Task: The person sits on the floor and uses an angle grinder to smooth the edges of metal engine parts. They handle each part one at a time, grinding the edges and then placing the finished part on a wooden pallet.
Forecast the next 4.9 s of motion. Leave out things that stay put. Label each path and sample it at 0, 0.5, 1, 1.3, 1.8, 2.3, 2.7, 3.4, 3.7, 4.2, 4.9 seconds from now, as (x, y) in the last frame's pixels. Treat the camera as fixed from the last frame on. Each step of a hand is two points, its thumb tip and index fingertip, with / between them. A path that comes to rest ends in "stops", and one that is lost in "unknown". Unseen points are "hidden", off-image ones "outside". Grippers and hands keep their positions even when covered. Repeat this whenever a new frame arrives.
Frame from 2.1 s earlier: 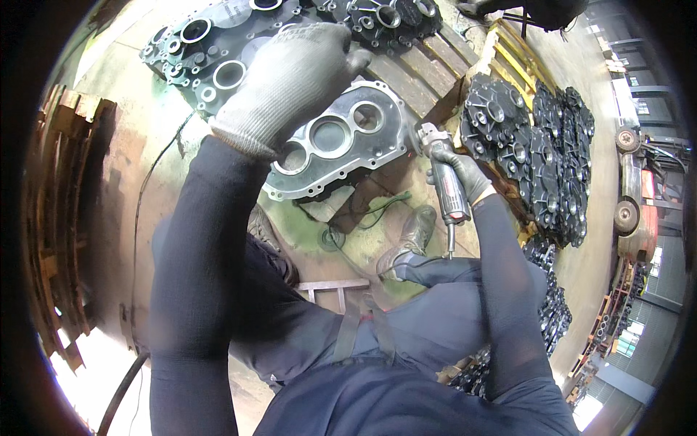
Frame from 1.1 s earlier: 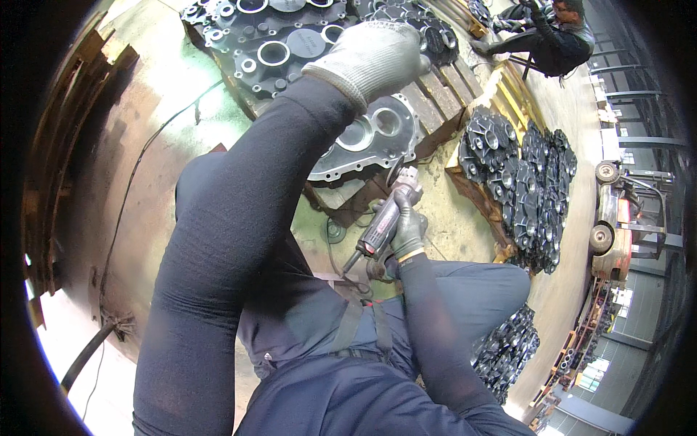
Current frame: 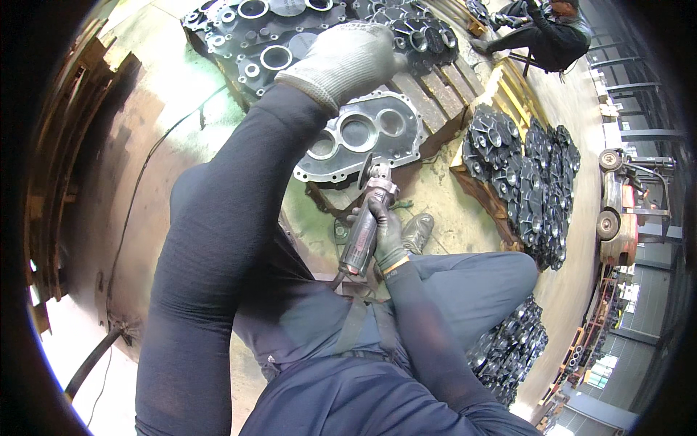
angle grinder: (367, 218) (483, 181) (518, 159) (519, 162) (529, 170) (527, 163) (517, 157) (522, 149) (528, 161) (530, 160) (530, 170)
dark oval metal gearbox cover: (355, 135) (355, 135) (349, 136) (344, 132) (362, 87) (364, 86) (367, 87) (412, 87) (446, 71) (432, 59) (448, 68)
left hand: (403, 59)/(378, 53) (385, 114)/(368, 104) (365, 176)/(362, 146) (354, 163)/(356, 138) (363, 88)/(358, 80) (359, 84)/(354, 78) (364, 88)/(357, 86) (418, 85)/(411, 83) (459, 69)/(460, 71) (442, 40)/(439, 33) (398, 112)/(403, 103)
right hand: (372, 198)/(365, 204) (509, 151)/(487, 151) (546, 132)/(521, 128) (547, 134)/(522, 132) (556, 146)/(531, 141) (553, 141)/(528, 137) (540, 132)/(516, 131) (539, 129)/(515, 131) (543, 143)/(521, 145) (544, 144)/(522, 148) (550, 154)/(525, 151)

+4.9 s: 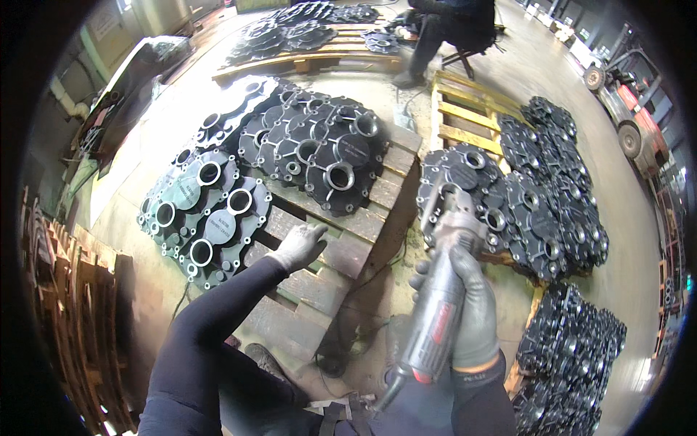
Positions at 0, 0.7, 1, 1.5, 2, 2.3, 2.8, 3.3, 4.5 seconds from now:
angle grinder: (441, 289) (476, 313) (515, 299) (529, 288) (545, 299) (543, 297) (542, 292) (543, 298) (537, 294)
dark oval metal gearbox cover: (458, 183) (458, 183) (458, 183) (458, 183) (458, 183) (463, 183) (457, 186) (432, 197) (430, 197)
left hand: (323, 244)/(325, 230) (303, 313)/(303, 301) (323, 317)/(320, 303) (328, 305)/(325, 294) (416, 241)/(419, 230) (448, 227)/(457, 196) (449, 239)/(459, 207) (431, 248)/(434, 222) (437, 213)/(430, 204)
right hand: (463, 248)/(435, 253) (530, 282)/(491, 255) (566, 278)/(537, 248) (574, 267)/(540, 244) (578, 270)/(560, 262) (569, 266)/(553, 259) (561, 264)/(544, 261) (565, 270)/(546, 266) (559, 263)/(540, 262)

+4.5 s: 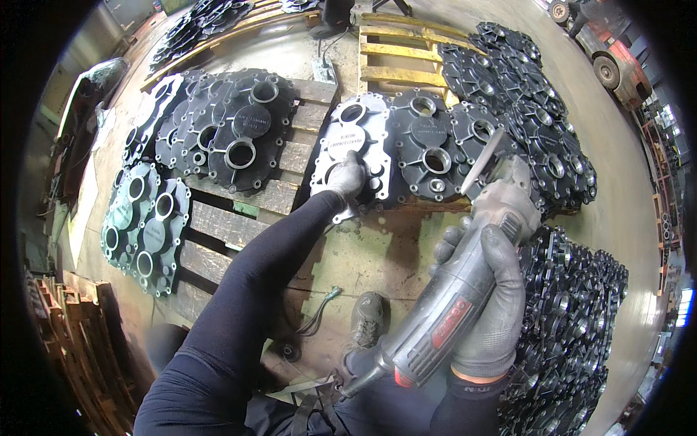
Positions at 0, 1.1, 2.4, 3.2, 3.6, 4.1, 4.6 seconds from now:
angle grinder: (463, 278) (422, 301) (235, 298) (265, 311) (257, 303) (269, 303) (325, 290)
dark oval metal gearbox cover: (351, 150) (186, 249) (224, 297) (226, 296) (235, 289) (227, 278) (230, 279)
left hand: (362, 167)/(356, 158) (194, 224)/(205, 189) (224, 341)/(235, 326) (240, 299)/(209, 271) (248, 297)/(225, 264) (205, 278)/(196, 261) (255, 382)/(255, 365)
right hand: (497, 227)/(470, 223) (462, 236)/(437, 221) (205, 273)/(233, 267) (242, 281)/(259, 275) (236, 282)/(256, 283) (244, 282)/(261, 275) (304, 287)/(323, 272)

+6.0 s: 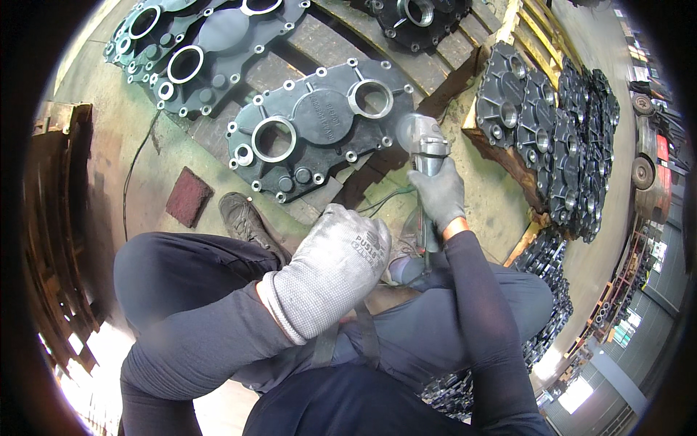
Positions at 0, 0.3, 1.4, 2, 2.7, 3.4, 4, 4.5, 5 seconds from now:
angle grinder: (429, 180) (434, 187) (447, 198) (421, 206) (417, 196) (394, 215) (389, 210) (392, 216) (370, 222)
left hand: (371, 268)/(366, 225) (375, 271)/(367, 224) (362, 258)/(362, 232) (362, 282)/(360, 273) (363, 274)/(360, 266) (373, 286)/(372, 274) (383, 283)/(382, 271) (375, 301)/(374, 290) (374, 304)/(374, 294)
right hand: (412, 173)/(437, 168) (417, 179)/(440, 174) (430, 190)/(450, 182) (405, 207)/(428, 196) (399, 198)/(425, 186) (377, 225)/(401, 202) (375, 220)/(402, 199) (376, 232)/(398, 211) (358, 242)/(374, 209)

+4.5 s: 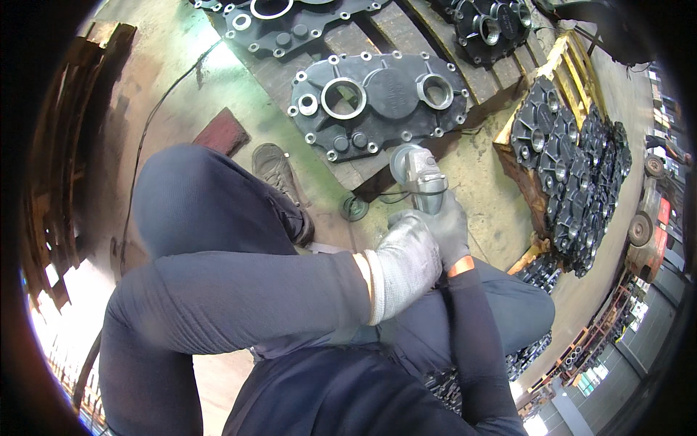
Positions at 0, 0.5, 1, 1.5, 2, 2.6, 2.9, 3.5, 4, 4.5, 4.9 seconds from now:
angle grinder: (428, 201) (408, 201) (404, 194) (377, 213) (359, 204) (355, 203) (356, 206) (346, 196) (362, 203) (357, 206) (333, 195)
left hand: (410, 272)/(408, 263) (408, 275)/(406, 267) (413, 268)/(409, 260) (413, 292)/(419, 283) (421, 283)/(422, 276) (411, 274)/(413, 266) (406, 280)/(414, 271) (398, 271)/(404, 265) (402, 277)/(408, 269) (402, 279)/(400, 273) (422, 272)/(423, 262)
right hand: (412, 212)/(433, 198) (393, 217)/(413, 191) (384, 211)/(410, 191) (363, 231)/(381, 199) (349, 224)/(367, 193) (342, 221)/(363, 191) (341, 227)/(362, 197) (337, 218)/(359, 192) (348, 223)/(372, 197) (343, 225)/(366, 193) (323, 217)/(342, 184)

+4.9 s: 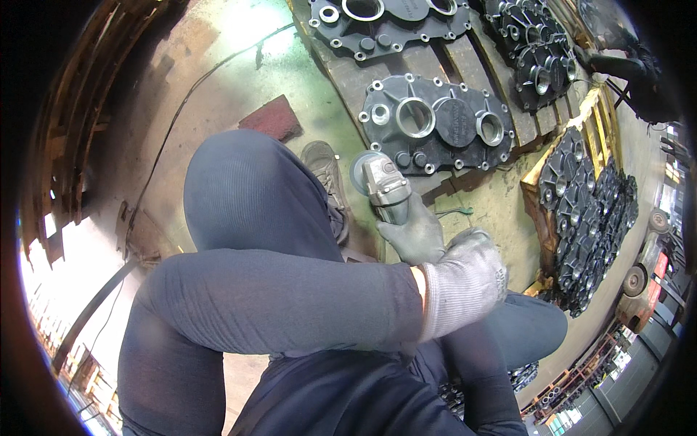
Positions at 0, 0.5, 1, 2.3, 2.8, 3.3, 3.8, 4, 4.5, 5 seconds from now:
angle grinder: (393, 207) (397, 197) (397, 205) (371, 156) (372, 162) (370, 162) (359, 165) (356, 166) (351, 165) (486, 195)
left hand: (468, 293)/(468, 285) (488, 291)/(487, 285) (481, 283)/(471, 281) (483, 290)/(484, 280) (475, 286)/(485, 272) (469, 279)/(488, 261) (465, 268)/(490, 240) (464, 269)/(489, 241) (462, 266)/(485, 241) (465, 287)/(477, 272)
right hand: (381, 226)/(402, 199) (384, 212)/(407, 192) (382, 222)/(407, 198) (354, 169)/(385, 160) (354, 172)/(385, 165) (353, 172)/(383, 165) (339, 180)/(371, 170) (338, 180)/(370, 173) (336, 182)/(367, 161) (462, 199)/(478, 186)

